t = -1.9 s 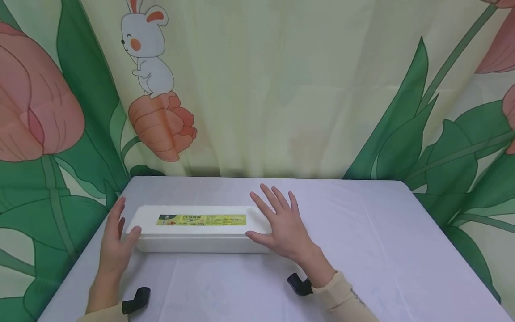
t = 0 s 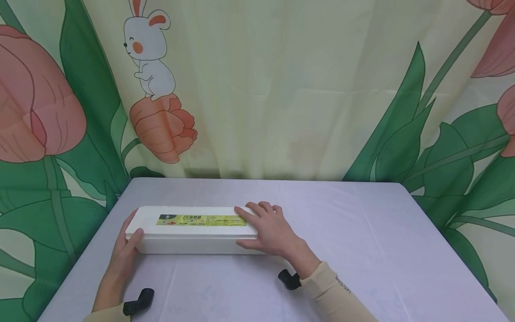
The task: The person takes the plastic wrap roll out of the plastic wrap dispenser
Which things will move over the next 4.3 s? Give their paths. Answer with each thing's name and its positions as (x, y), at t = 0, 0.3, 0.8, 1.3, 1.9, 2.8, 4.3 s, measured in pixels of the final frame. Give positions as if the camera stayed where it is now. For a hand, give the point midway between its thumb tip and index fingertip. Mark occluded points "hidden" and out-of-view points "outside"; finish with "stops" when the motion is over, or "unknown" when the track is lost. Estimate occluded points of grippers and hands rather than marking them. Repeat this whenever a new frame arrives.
white dispenser lid with yellow-green label: (201, 222) (210, 209) (246, 198) (281, 206) (327, 215) (345, 230) (345, 240)
left hand: (141, 219) (145, 220) (150, 220) (155, 221) stops
right hand: (239, 226) (249, 218) (284, 212) (318, 223) (362, 238) (377, 253) (362, 255)

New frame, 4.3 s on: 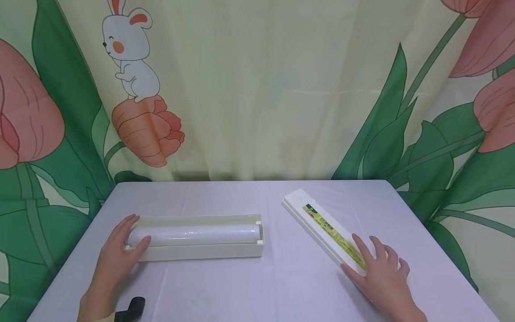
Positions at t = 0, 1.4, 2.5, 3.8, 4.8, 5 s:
right hand: (351, 252) (295, 221) (241, 220) (233, 235) (228, 234) (228, 232)

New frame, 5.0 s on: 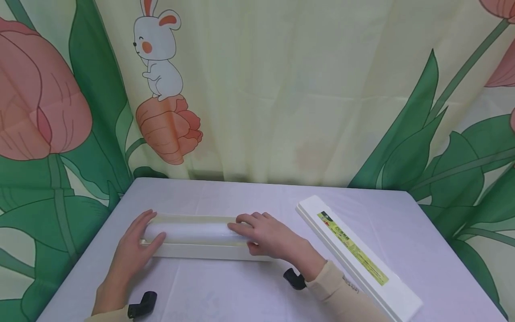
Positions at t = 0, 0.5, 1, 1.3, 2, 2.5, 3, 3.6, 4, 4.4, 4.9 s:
plastic wrap roll: (208, 233) (212, 226) (228, 210) (242, 206) (266, 207) (279, 213) (293, 219) (308, 229) (314, 239) (312, 243) (313, 245)
right hand: (243, 234) (250, 231) (265, 223) (275, 222) (296, 223) (309, 228) (322, 235) (340, 250) (346, 262) (342, 274) (338, 278)

